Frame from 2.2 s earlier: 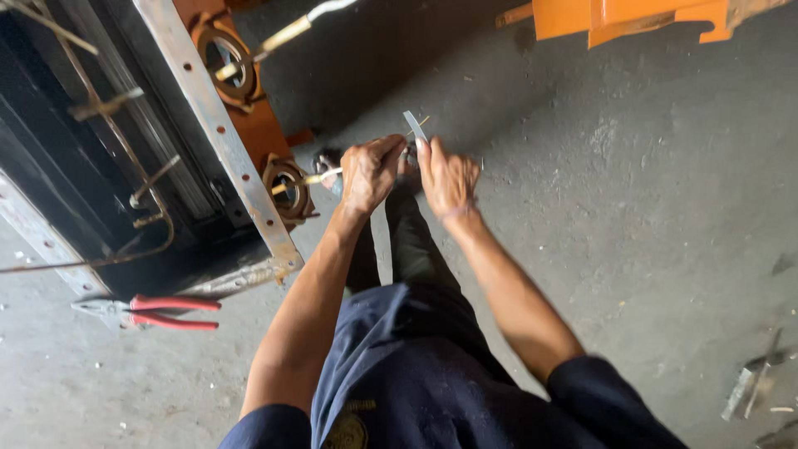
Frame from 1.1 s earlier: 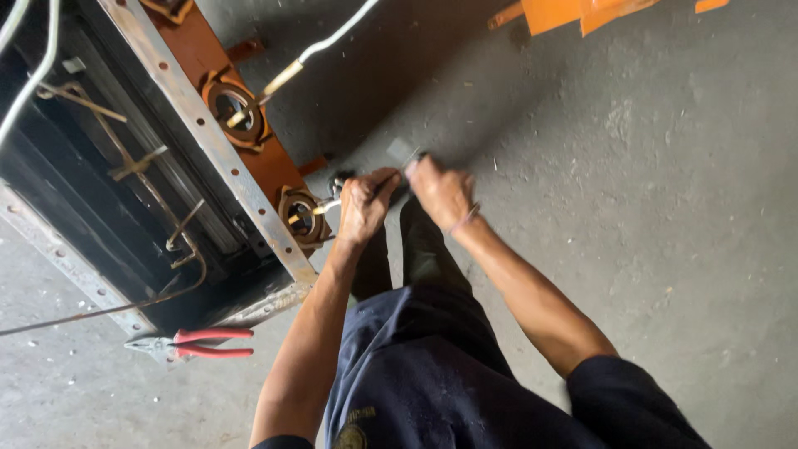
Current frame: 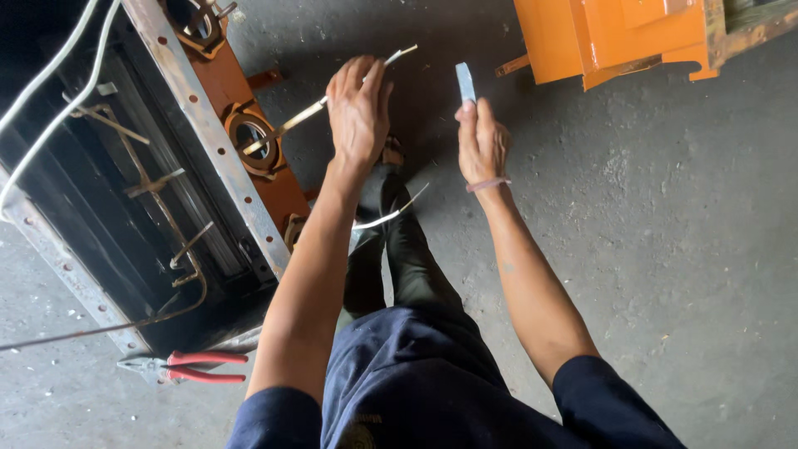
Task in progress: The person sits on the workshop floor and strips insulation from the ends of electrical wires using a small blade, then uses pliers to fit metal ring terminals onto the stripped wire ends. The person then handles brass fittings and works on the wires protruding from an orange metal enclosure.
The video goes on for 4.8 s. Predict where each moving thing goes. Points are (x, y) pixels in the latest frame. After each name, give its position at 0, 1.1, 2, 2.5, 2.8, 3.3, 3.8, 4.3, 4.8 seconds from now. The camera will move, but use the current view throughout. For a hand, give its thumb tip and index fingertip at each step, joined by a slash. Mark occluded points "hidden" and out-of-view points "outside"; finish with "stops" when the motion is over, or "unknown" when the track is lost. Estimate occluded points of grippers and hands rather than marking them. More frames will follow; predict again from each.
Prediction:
small flat steel blade: (468, 90) (417, 29) (373, 23) (374, 8) outside (378, 14) (363, 9) outside outside
white insulated wire: (343, 90) (330, 103) (320, 98) (314, 87) (316, 88) (317, 84) (318, 89) (320, 89) (320, 82)
left hand: (390, 73)/(387, 51) (369, 46)/(376, 50) (362, 37)/(369, 45) (356, 28)/(360, 29) (353, 38)/(359, 42) (354, 30)/(358, 26) (350, 28)/(356, 29) (357, 35)/(361, 40) (355, 22)/(354, 21)
right hand: (466, 99)/(461, 115) (405, 27)/(410, 56) (379, 15)/(393, 32) outside/(394, 22) outside/(408, 29) (382, 10)/(381, 53) outside/(372, 42) (365, 9)/(398, 14) (373, 7)/(397, 13)

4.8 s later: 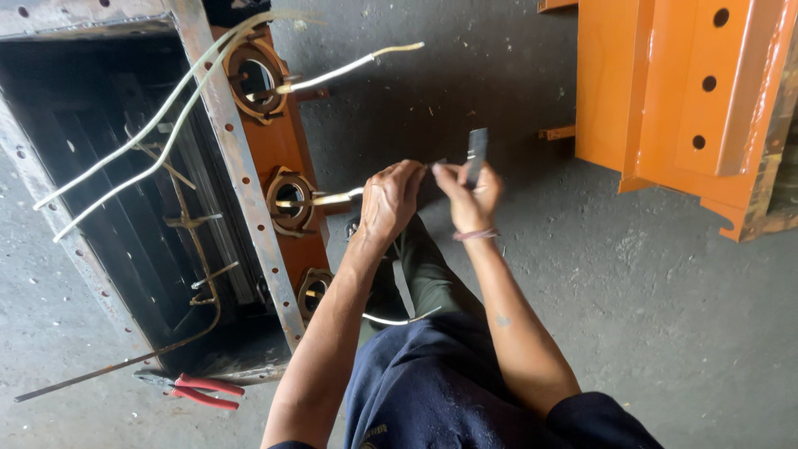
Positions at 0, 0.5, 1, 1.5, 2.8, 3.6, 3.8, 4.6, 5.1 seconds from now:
small flat steel blade: (475, 158) (452, 52) (452, 26) (419, 37) (509, 21) (457, 18) (462, 23) (458, 25) (441, 21)
white insulated wire: (370, 188) (384, 179) stops
white insulated wire: (343, 70) (350, 80) (352, 90) (349, 85) (341, 80) (350, 73) stops
left hand: (418, 169)/(417, 166) (401, 65)/(403, 48) (399, 60)/(402, 54) (396, 55)/(395, 60) (386, 55)/(385, 58) (392, 41)/(391, 46) (394, 44)/(396, 48) (397, 37)/(397, 39) (399, 40)/(397, 34)
right hand: (438, 163)/(459, 173) (441, 53)/(432, 89) (432, 22)/(445, 43) (422, 28)/(434, 41) (475, 15)/(454, 58) (405, 12)/(434, 26) (413, 18)/(440, 28) (443, 22)/(435, 54) (418, 15)/(407, 16)

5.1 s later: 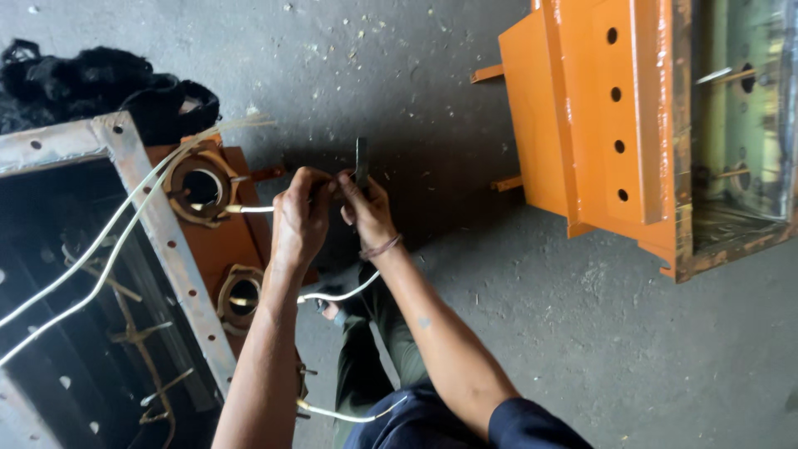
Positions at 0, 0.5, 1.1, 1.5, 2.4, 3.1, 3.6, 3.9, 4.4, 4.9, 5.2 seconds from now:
small flat steel blade: (362, 165) (359, 168) (391, 166) (382, 157) outside (335, 430) outside outside hidden hidden hidden
white insulated wire: (287, 206) (290, 208) (293, 198) (286, 193) hidden hidden hidden hidden hidden hidden (225, 238)
left hand: (327, 181)/(324, 178) (327, 185)/(336, 174) (337, 179)/(338, 181) (334, 173)/(334, 174) outside (328, 442)/(339, 430) outside (435, 434)/(431, 426) outside (421, 427)/(416, 422) (411, 425)/(414, 412)
right hand: (339, 165)/(331, 163) (335, 165)/(337, 173) (380, 170)/(375, 183) (377, 158)/(363, 188) outside (346, 435)/(348, 428) outside/(470, 447) outside outside (442, 417)/(423, 407) (436, 408)/(421, 398)

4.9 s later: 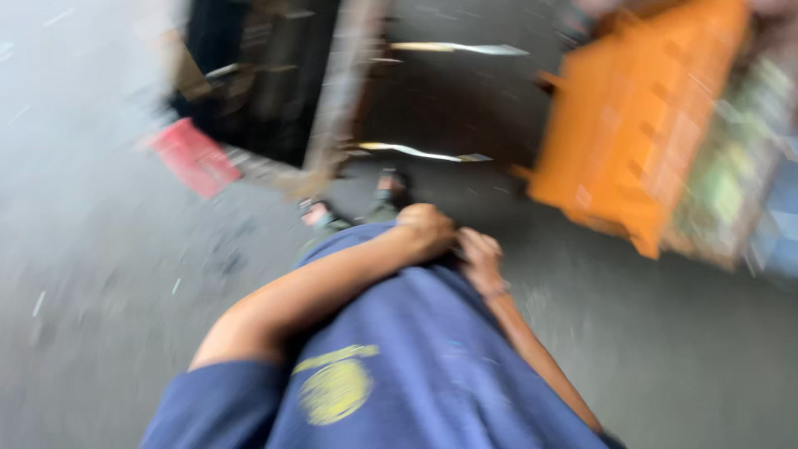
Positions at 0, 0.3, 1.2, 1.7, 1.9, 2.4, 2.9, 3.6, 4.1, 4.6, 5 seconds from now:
red-handled pliers: (185, 143) (185, 143) (165, 137) (221, 154) (467, 164) (501, 162) (499, 151) (497, 147) (510, 171) (491, 155) (493, 155)
white insulated wire: (418, 152) (418, 152) (418, 152) (418, 152) (418, 152) (419, 155) (418, 152) (414, 150) (415, 135) stops
left hand: (444, 245)/(437, 245) (445, 232)/(443, 231) (210, 147)/(136, 135) (249, 180)/(222, 166) (456, 227)/(435, 193) (478, 149)/(477, 146) (470, 150)/(476, 146) (466, 159)/(473, 151) (467, 129)/(466, 125) (464, 123)/(467, 114) (466, 125)/(469, 116)
right hand: (458, 252)/(455, 229) (458, 242)/(451, 228) (445, 277)/(437, 267) (450, 226)/(461, 220) (466, 181)/(446, 175) (472, 156)/(471, 163) (470, 148)/(473, 156) (475, 148)/(478, 154) (501, 188)/(500, 182) (483, 177)/(477, 156) (481, 177)/(474, 155)

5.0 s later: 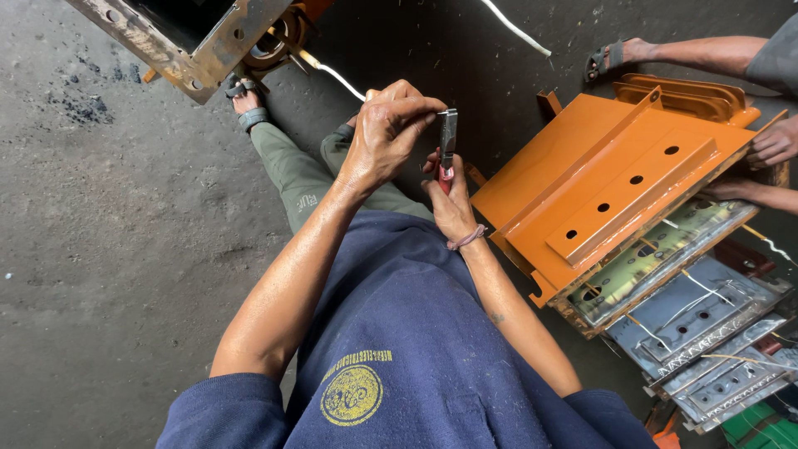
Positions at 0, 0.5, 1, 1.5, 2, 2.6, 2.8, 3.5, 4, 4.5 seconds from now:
red-handled pliers: (446, 165) (445, 169) (472, 194) (439, 198) (435, 198) (437, 196) (460, 205) (434, 196) (463, 203) (437, 196)
white insulated wire: (359, 95) (363, 95) (375, 107) (387, 102) stops
left hand: (432, 116)/(440, 107) (437, 120)/(447, 110) (428, 158)/(440, 145) (444, 147)/(458, 134) (445, 146)/(457, 134) (447, 146)/(460, 136) (442, 157)/(447, 146) (447, 148)/(453, 139) (439, 155)/(440, 148) (444, 149)/(451, 140)
right hand: (423, 179)/(428, 151) (411, 181)/(421, 171) (481, 244)/(480, 218) (418, 218)/(418, 196) (414, 212)/(414, 193) (405, 215)/(413, 203) (452, 248)/(456, 225) (411, 210)/(412, 193) (462, 251)/(461, 228) (413, 209)/(415, 195)

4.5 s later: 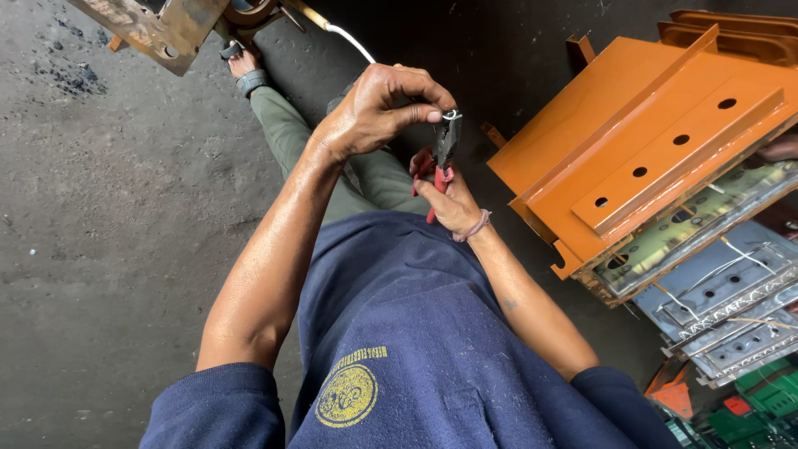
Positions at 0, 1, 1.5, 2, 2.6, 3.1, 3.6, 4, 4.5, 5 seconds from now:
red-handled pliers: (440, 168) (449, 162) (451, 157) (521, 77) (559, 197) (533, 204) (659, 192) (719, 120) (776, 94) (755, 46)
white insulated wire: (372, 61) (376, 58) (384, 54) (417, 25) (513, 63) (502, 67) (481, 62) stops
left hand: (442, 117)/(451, 106) (452, 109)/(459, 98) (464, 103)/(466, 95) (525, 49)/(529, 47) (601, 107)/(612, 99) (593, 123)/(606, 120) outside outside/(783, 1) outside outside
right hand: (413, 184)/(415, 168) (418, 182)/(426, 169) (420, 188)/(422, 157) (508, 42)/(536, 37) (542, 210)/(549, 189) (519, 207)/(531, 208) (642, 166)/(629, 179) (695, 125)/(684, 129) (730, 95)/(723, 96) (729, 55)/(771, 17)

